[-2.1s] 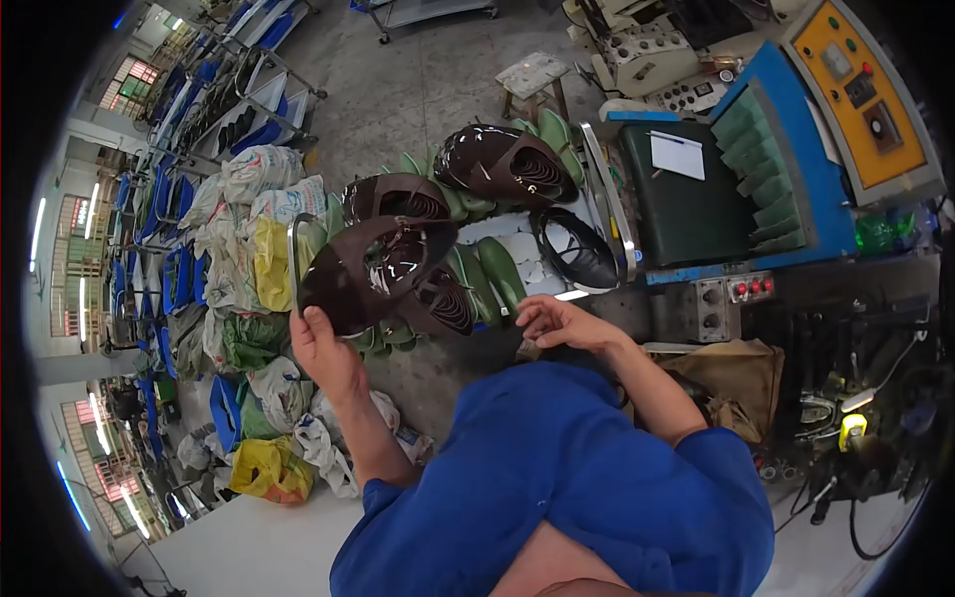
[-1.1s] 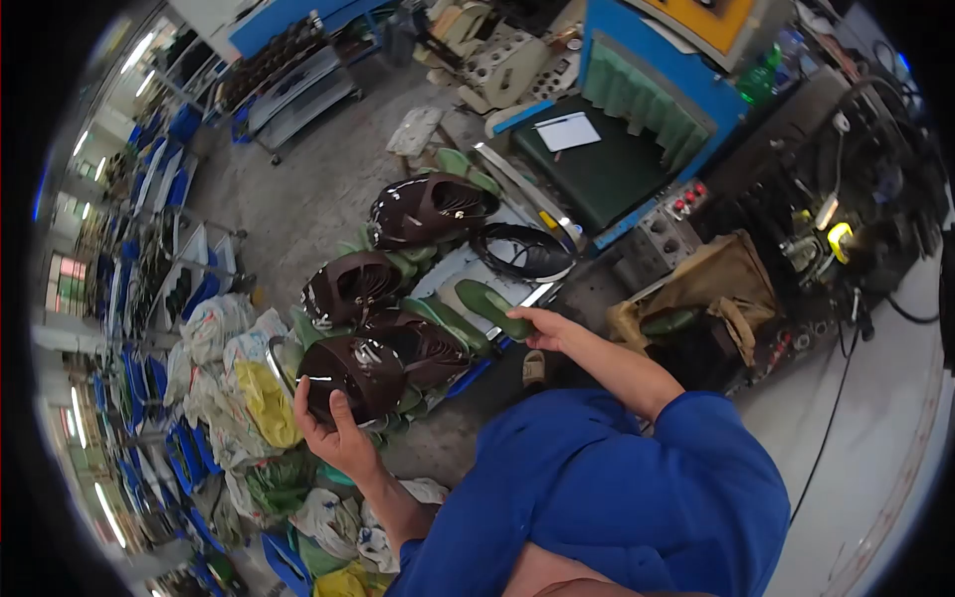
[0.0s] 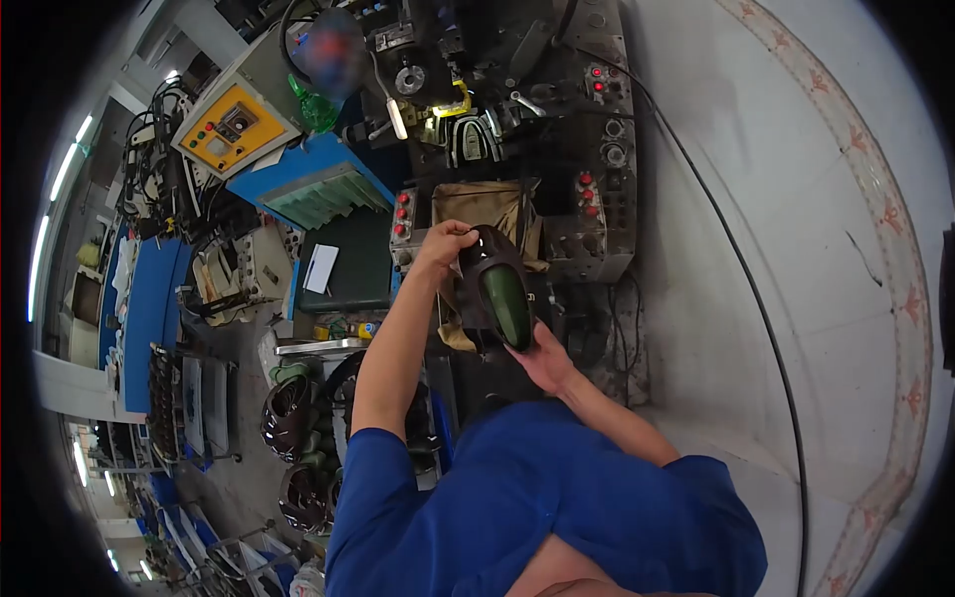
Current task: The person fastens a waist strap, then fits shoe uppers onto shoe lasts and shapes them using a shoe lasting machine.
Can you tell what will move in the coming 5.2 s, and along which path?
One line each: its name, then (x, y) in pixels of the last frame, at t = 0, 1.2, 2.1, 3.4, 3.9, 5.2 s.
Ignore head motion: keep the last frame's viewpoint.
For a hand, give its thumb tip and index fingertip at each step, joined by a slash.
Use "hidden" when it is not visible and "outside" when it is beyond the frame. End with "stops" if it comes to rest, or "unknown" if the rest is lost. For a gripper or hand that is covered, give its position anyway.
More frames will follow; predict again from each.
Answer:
brown patent shoe upper: (486, 263) (490, 249) (460, 216) (469, 143) (476, 153) hidden
green shoe last: (506, 303) (504, 293) (460, 261) (467, 175) stops
left hand: (477, 232)/(472, 229) (480, 225)/(474, 226) (434, 216)/(439, 201) (452, 164)/(469, 169) (459, 179)/(467, 183) (432, 321)/(419, 311)
right hand: (541, 323)/(518, 309) (541, 315)/(532, 320) (481, 229)/(475, 228) (486, 144)/(477, 158) (501, 170)/(494, 178) (535, 265)/(547, 247)

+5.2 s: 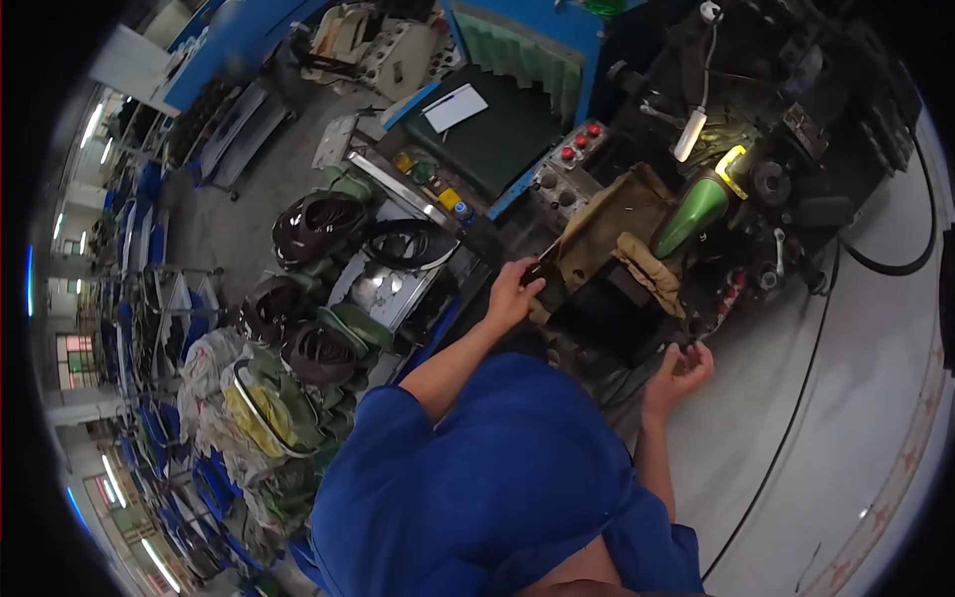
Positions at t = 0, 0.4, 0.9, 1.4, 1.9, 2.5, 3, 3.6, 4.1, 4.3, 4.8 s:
green last with brown upper fitted: (537, 279) (472, 350) (492, 341) (469, 294) (412, 229) stops
brown patent shoe upper: (407, 243) (407, 243) (407, 243) (366, 277) (274, 340) (346, 238) (328, 253) (319, 233) (316, 274) (317, 279) (319, 286)
brown patent shoe upper: hidden hidden hidden hidden hidden hidden (262, 277) (232, 376) (252, 390) stops
stack of brown shoe uppers: (319, 352) (319, 352) (319, 352) (319, 352) (319, 352) (319, 352) (319, 352) (319, 352) (262, 372) (278, 372) (284, 376)
left hand: (542, 286)/(538, 265) (421, 327)/(427, 324) (400, 268)/(395, 263) (357, 298)/(353, 291) (274, 358)/(266, 346) (343, 269)/(332, 253) (265, 317)/(271, 317) (250, 386)/(244, 383) (298, 353)/(291, 388) (307, 356)/(302, 387) (296, 376)/(288, 382)
right hand: (675, 348)/(696, 345) (499, 390)/(503, 351) (492, 369)/(502, 356) (463, 311)/(478, 298) (413, 247)/(422, 232) (370, 233)/(360, 231) (345, 257)/(339, 247) (340, 228)/(327, 225) (327, 264)/(320, 266) (327, 267)/(321, 271) (327, 270)/(321, 276)

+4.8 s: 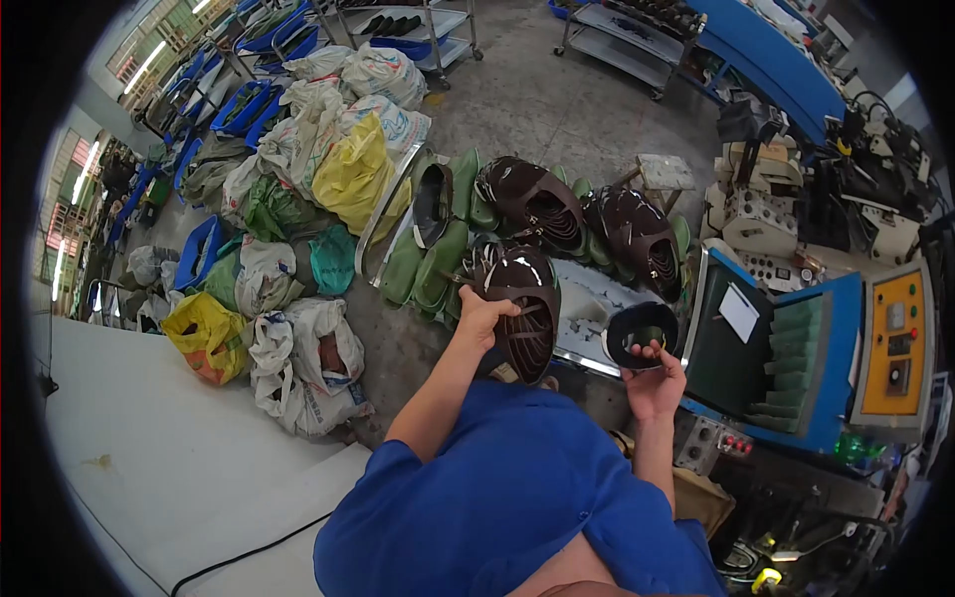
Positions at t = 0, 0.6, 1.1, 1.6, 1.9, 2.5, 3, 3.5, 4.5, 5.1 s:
brown patent shoe upper: (640, 336) (621, 328) (555, 305) (420, 247) (445, 241) (671, 375) (673, 596) (663, 571) (673, 567) outside
stack of brown shoe uppers: (521, 306) (384, 205) (414, 207) (414, 207) (414, 207) (414, 207) hidden hidden hidden hidden
green shoe last: (543, 303) (543, 303) (543, 303) (543, 303) (538, 301) (630, 448) (653, 531) (625, 531) (627, 527) (607, 564)
left hand: (514, 309)/(487, 282) (397, 228)/(393, 194) (530, 339)/(528, 308) (390, 257)/(381, 246) (393, 226)/(395, 218) (651, 321)/(660, 308) (706, 579)/(710, 576) (691, 551)/(695, 546) (694, 548)/(697, 543) outside
right hand: (665, 352)/(655, 343) (645, 341)/(636, 337) (586, 308)/(567, 315) (512, 327)/(554, 326) (518, 320)/(555, 320) (607, 496)/(628, 478) (619, 568)/(631, 559) (608, 579)/(623, 572) (612, 585)/(610, 578) outside

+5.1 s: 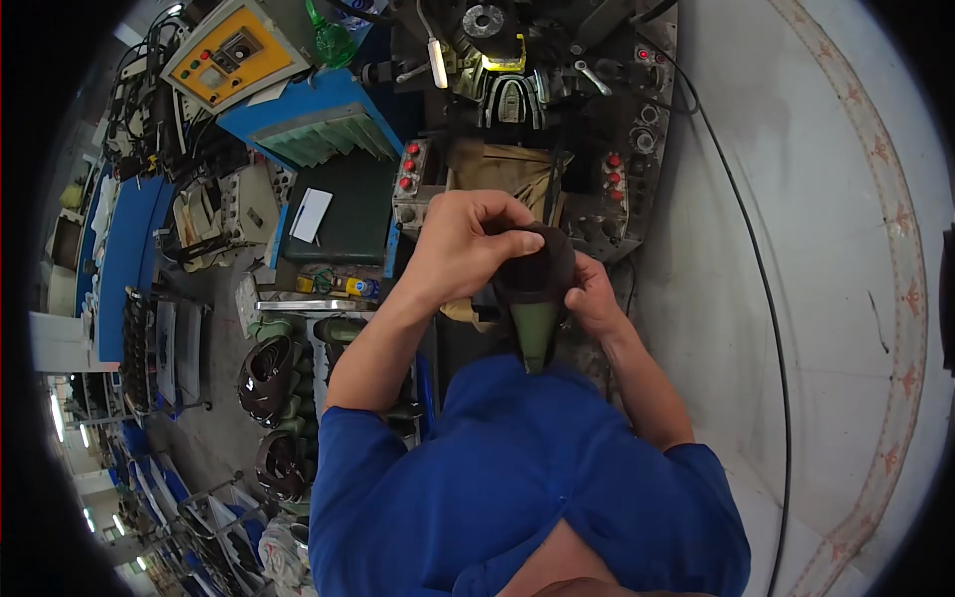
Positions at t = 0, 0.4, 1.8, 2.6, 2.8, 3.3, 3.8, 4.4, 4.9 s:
brown patent shoe upper: (534, 266) (537, 222) (508, 99) (515, 106) (515, 110) (516, 113) (517, 106) (532, 157) (532, 157)
green shoe last: (534, 325) (530, 285) (505, 132) (505, 140) (507, 145) (509, 148) stops
left hand: (529, 241)/(525, 228) (503, 254)/(486, 194) (492, 114)/(501, 125) (491, 131)/(495, 134) (490, 135)/(496, 138) (492, 136)/(501, 141) (494, 164)/(488, 164) (438, 181)/(463, 196) (500, 302)/(504, 289)
right hand: (573, 286)/(544, 250) (559, 238)/(543, 226) (524, 97)/(515, 112) (540, 140)/(533, 150) (539, 142)/(530, 152) (539, 142)/(527, 152) (541, 151)/(544, 158) (635, 275)/(644, 274) (618, 431)/(623, 429)

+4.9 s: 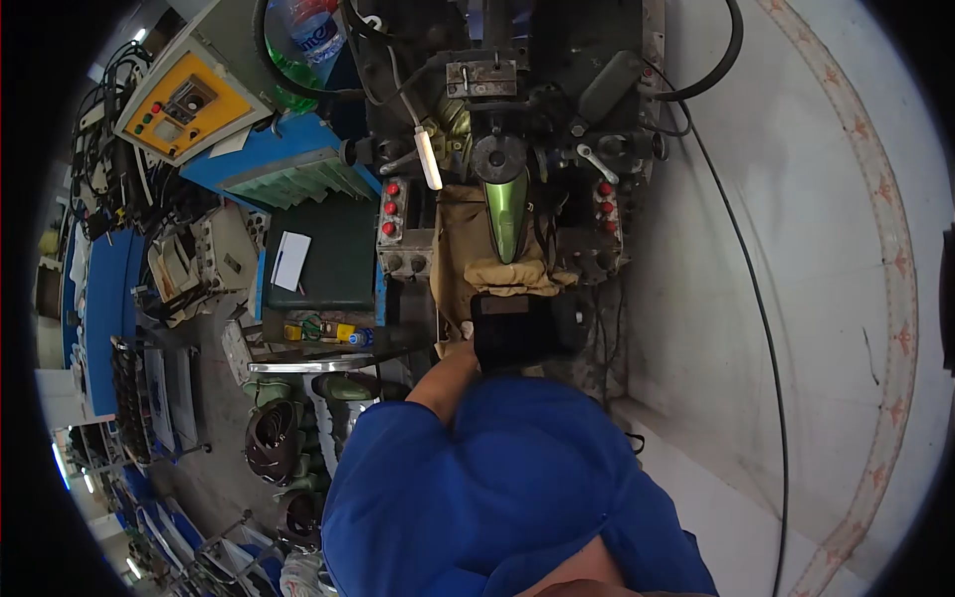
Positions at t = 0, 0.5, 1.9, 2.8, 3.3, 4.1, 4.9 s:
stack of brown shoe uppers: hidden (362, 585) (362, 585) (362, 585) (359, 595) outside outside
left hand: (498, 343)/(500, 327) (483, 366)/(481, 340) (408, 472)/(390, 467) (393, 596)/(367, 596) outside outside outside
right hand: (622, 450)/(627, 447) (635, 413)/(633, 413) (569, 433)/(569, 431) (480, 431)/(480, 424) (493, 428)/(496, 426) (478, 392)/(481, 388) (481, 381)/(482, 384)

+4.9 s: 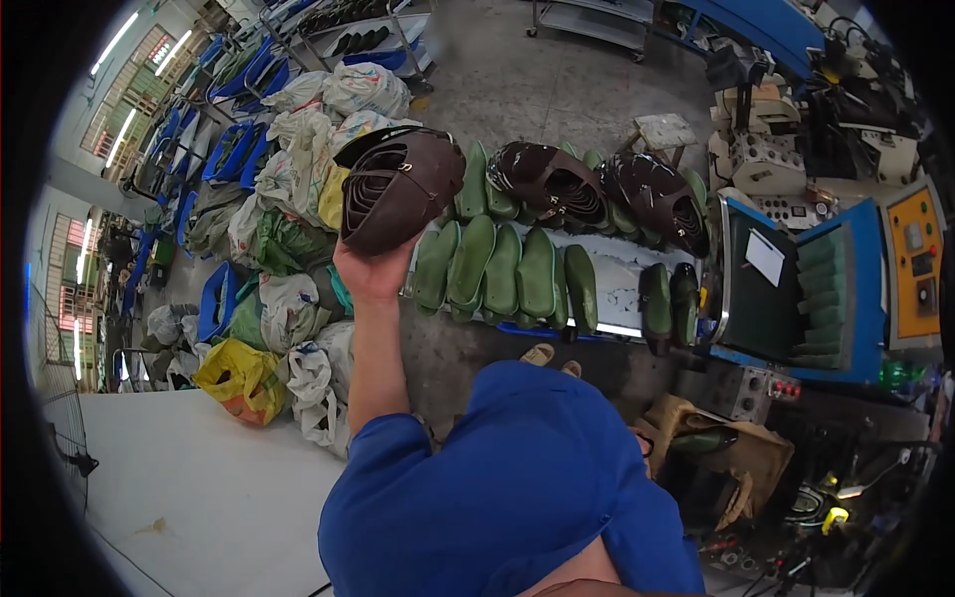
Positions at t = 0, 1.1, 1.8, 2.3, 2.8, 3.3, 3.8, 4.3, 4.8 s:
stack of brown shoe uppers: (398, 185) (543, 246) (440, 185) (444, 204) stops
green shoe last: (580, 288) (580, 288) (580, 288) (580, 288) (580, 288) (581, 282) (643, 378) (721, 521) (698, 529)
brown patent shoe upper: hidden (602, 226) (759, 344) (554, 280) (406, 283) (476, 265) (635, 293) (758, 496) (727, 527)
left hand: (348, 218)/(369, 180) (524, 333)/(535, 301) (393, 226)/(411, 209) (484, 282)/(479, 251) (377, 300)/(370, 275) (450, 250)/(446, 231) (629, 273)/(631, 256) (788, 469)/(799, 460) (754, 525)/(754, 521)
right hand: (635, 427)/(634, 428) (578, 312)/(620, 239) (782, 429)/(771, 352) (570, 289)/(568, 296) (580, 315)/(607, 306) (581, 310)/(585, 310) (633, 413)/(638, 402) (687, 529)/(697, 527) (681, 564)/(691, 531)

